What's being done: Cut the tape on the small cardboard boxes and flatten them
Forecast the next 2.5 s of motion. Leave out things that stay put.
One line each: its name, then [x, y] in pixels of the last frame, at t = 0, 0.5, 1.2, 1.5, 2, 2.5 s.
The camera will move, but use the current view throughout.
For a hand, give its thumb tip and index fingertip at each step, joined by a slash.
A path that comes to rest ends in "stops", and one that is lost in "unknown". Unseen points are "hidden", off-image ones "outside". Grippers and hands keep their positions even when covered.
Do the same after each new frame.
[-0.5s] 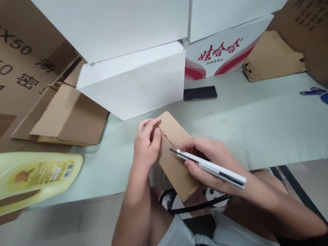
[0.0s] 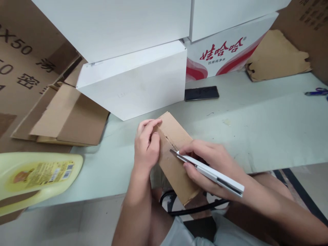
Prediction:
white utility knife: [209, 172] [208, 177] [209, 178] stops
right hand: [186, 161]/[180, 160] [185, 167]/[178, 164] [187, 167]/[179, 166] [186, 167]/[179, 166] [185, 169]/[179, 167] [182, 173]/[178, 169]

